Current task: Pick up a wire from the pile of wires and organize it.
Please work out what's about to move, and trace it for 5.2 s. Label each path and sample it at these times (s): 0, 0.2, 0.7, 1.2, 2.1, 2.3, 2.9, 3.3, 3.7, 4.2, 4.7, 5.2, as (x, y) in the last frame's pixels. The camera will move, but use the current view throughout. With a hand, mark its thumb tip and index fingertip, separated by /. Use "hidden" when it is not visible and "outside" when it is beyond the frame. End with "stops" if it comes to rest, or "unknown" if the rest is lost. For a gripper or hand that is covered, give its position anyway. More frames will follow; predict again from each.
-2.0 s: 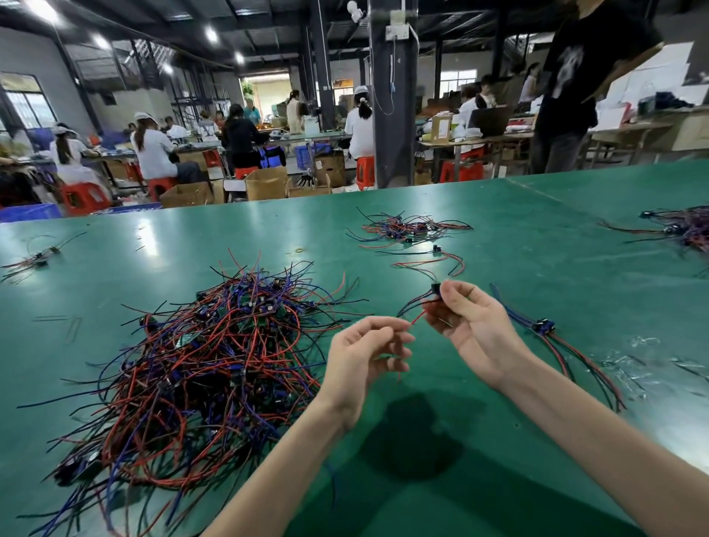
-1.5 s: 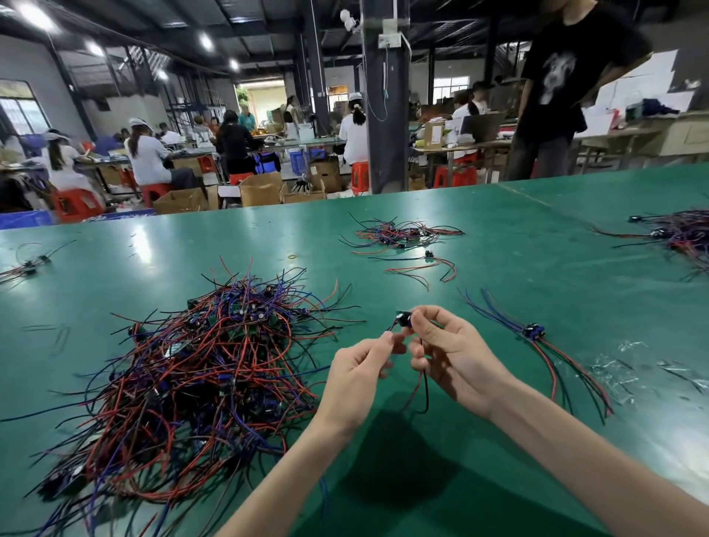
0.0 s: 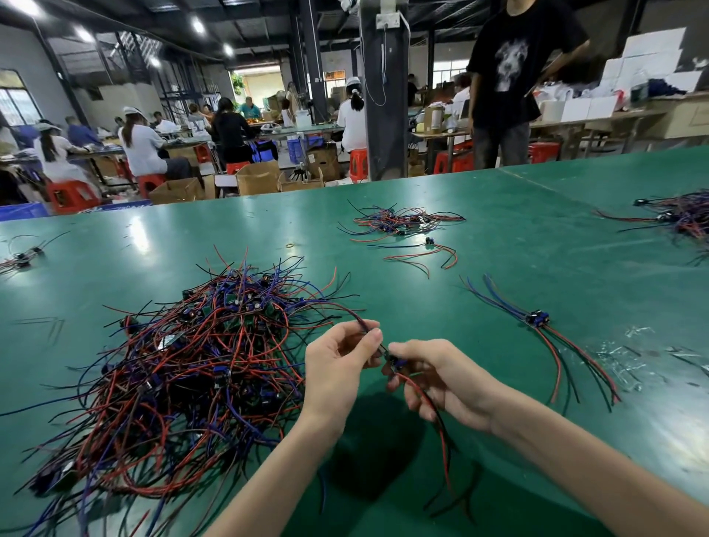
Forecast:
small circuit module with red, black and blue wires: (395, 362) (402, 367) (406, 380) (408, 384) (406, 394) (407, 398) (419, 383) (421, 381) (423, 380) (418, 390) stops
left hand: (377, 334)/(378, 328) (387, 340)/(387, 333) (388, 339)/(392, 347) (386, 342)/(387, 337) (372, 336)/(376, 335) (376, 341)/(381, 337) (357, 315)/(360, 331) (343, 313)/(355, 324) (348, 310)/(345, 327) (338, 309)/(317, 333) (321, 301)/(324, 321) (320, 302)/(329, 321)
right hand: (385, 348)/(384, 369) (389, 350)/(383, 364) (389, 368)/(388, 378) (389, 371)/(392, 385) (375, 378)/(380, 400) (382, 386)/(383, 408) (398, 370)/(397, 390) (400, 366)/(399, 386) (403, 365)/(403, 386) (392, 373)/(395, 396) stops

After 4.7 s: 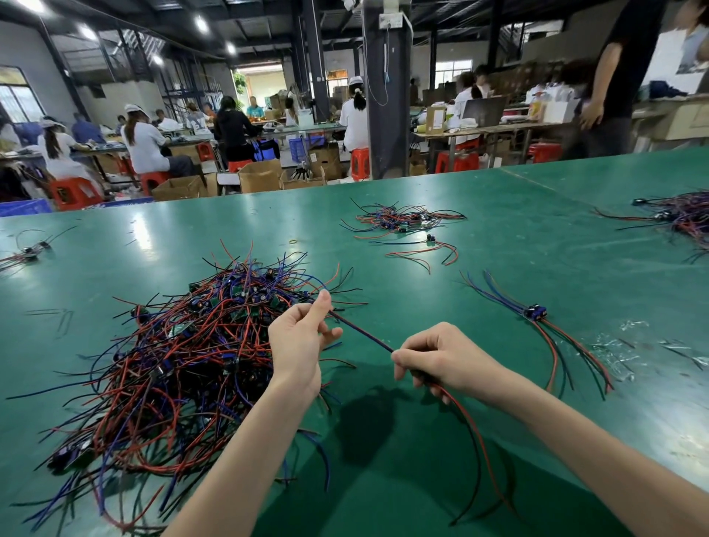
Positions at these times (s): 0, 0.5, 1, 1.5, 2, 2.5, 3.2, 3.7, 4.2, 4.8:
small circuit module with red, black and blue wires: (420, 374) (418, 377) (419, 388) (419, 389) (420, 392) (417, 394) (415, 383) (414, 380) (424, 339) (403, 333)
left hand: (326, 291)/(330, 310) (326, 292)/(334, 310) (328, 302)/(328, 312) (333, 304)/(334, 313) (327, 296)/(336, 305) (330, 291)/(337, 308) (321, 292)/(330, 309) (325, 278)/(339, 299) (408, 343)/(414, 353) (405, 341)/(416, 348)
right hand: (394, 357)/(397, 380) (393, 361)/(398, 383) (389, 375)/(396, 397) (389, 374)/(396, 399) (393, 382)/(399, 405) (385, 381)/(390, 406) (386, 368)/(387, 391) (385, 367)/(384, 386) (408, 313)/(396, 329) (396, 324)/(386, 331)

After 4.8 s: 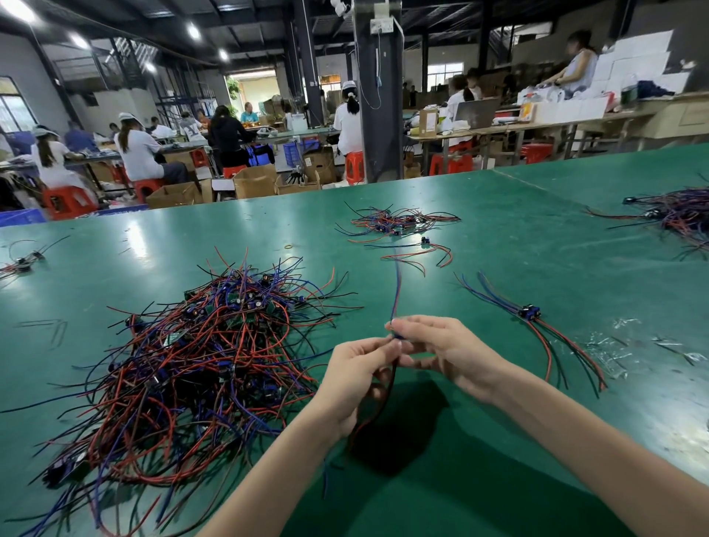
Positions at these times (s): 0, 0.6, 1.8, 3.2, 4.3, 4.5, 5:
small circuit module with red, black and blue wires: (399, 337) (399, 320) (417, 302) (433, 299) (439, 292) (446, 288) (449, 288)
left hand: (401, 344)/(412, 351) (400, 345)/(407, 361) (408, 348)/(422, 350) (412, 356)/(423, 377) (419, 381)/(434, 394) (427, 382)/(443, 379) (429, 381)/(444, 395)
right hand: (391, 327)/(382, 335) (395, 339)/(387, 339) (407, 318)/(406, 316) (414, 318)/(417, 318) (422, 307)/(424, 307) (429, 302)/(431, 301) (432, 302)/(434, 301)

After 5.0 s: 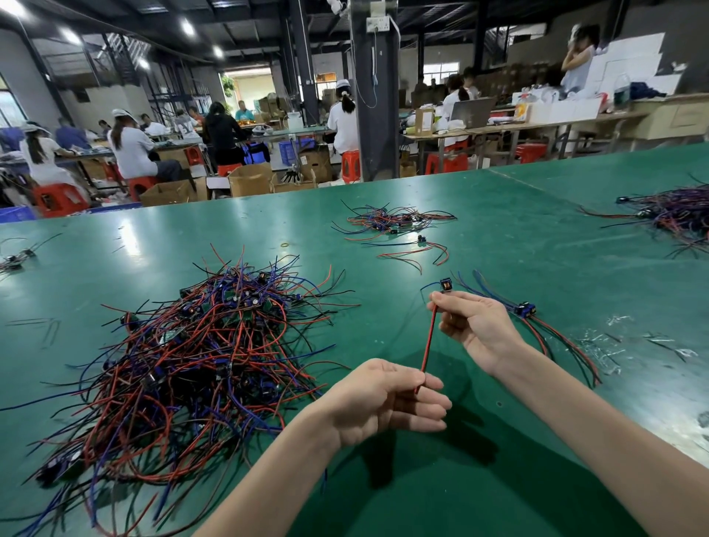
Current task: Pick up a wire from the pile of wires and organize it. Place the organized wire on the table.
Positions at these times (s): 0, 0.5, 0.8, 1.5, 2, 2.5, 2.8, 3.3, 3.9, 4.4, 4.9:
small circuit module with red, black and blue wires: (445, 286) (441, 292) (440, 296) (432, 300) (450, 285) (478, 251) (521, 289) (537, 310) (533, 303) stops
left hand: (426, 377)/(441, 391) (429, 349)/(441, 360) (417, 343)/(430, 361) (410, 347)/(429, 362) (429, 381)/(436, 401) (432, 361)/(447, 400) (434, 368)/(448, 405) (432, 373)/(443, 403) (421, 364)/(428, 385) (251, 300)/(246, 298) (281, 255)/(272, 250)
right hand: (429, 299)/(431, 298) (422, 307)/(425, 309) (420, 311)/(422, 313) (411, 319)/(415, 322) (428, 299)/(431, 300) (460, 271)/(463, 271) (518, 312)/(519, 309) (533, 327)/(550, 321) (528, 303)/(533, 295) (438, 323)/(435, 310) (438, 319)/(432, 307)

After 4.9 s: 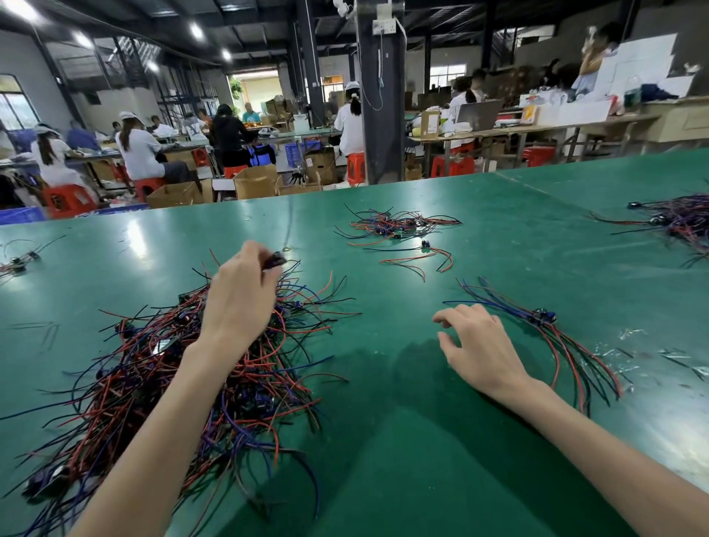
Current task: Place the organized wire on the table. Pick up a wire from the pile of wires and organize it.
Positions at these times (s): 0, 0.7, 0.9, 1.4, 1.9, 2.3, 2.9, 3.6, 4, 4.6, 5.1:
small circuit module with red, black and blue wires: (274, 260) (394, 337) (392, 342) (407, 327) (386, 353) (390, 361) (406, 372) (411, 371) (415, 375) stops
left hand: (278, 263)/(269, 257) (392, 356)/(388, 315) (384, 361)/(387, 314) (402, 363)/(399, 334) (375, 337)/(384, 336) (379, 342)/(380, 342) (387, 347)/(392, 353) (387, 345)/(395, 352) (355, 325)/(366, 337) (322, 312)/(337, 313) (321, 311)/(329, 312)
right hand: (440, 330)/(434, 317) (403, 356)/(384, 328) (403, 324)/(388, 337) (409, 333)/(397, 324) (389, 357)/(381, 358) (387, 349)/(382, 364) (389, 357)/(384, 376) (388, 350)/(391, 373) (395, 359)/(395, 380) stops

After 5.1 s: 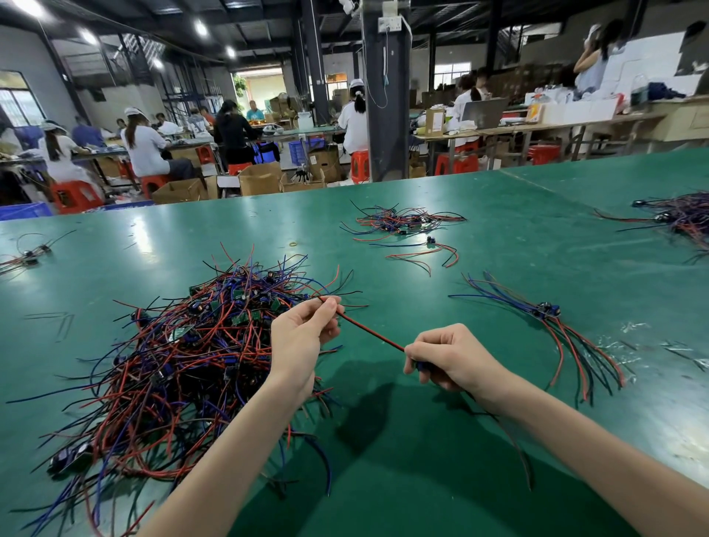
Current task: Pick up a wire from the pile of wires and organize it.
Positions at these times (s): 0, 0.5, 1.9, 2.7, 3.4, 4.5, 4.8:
small circuit module with red, black and blue wires: (424, 365) (425, 365) (428, 367) (429, 364) (427, 368) (394, 350) (393, 338)
left hand: (332, 301)/(340, 301) (324, 295)/(333, 302) (324, 298)/(319, 317) (322, 294)/(332, 307) (319, 297)/(319, 315) (283, 286)/(292, 293) (339, 303)/(330, 299)
right hand: (406, 351)/(406, 371) (406, 351)/(408, 370) (404, 355)/(406, 375) (410, 354)/(410, 372) (406, 357)/(407, 377) (407, 358)/(395, 361) (402, 348)/(397, 352)

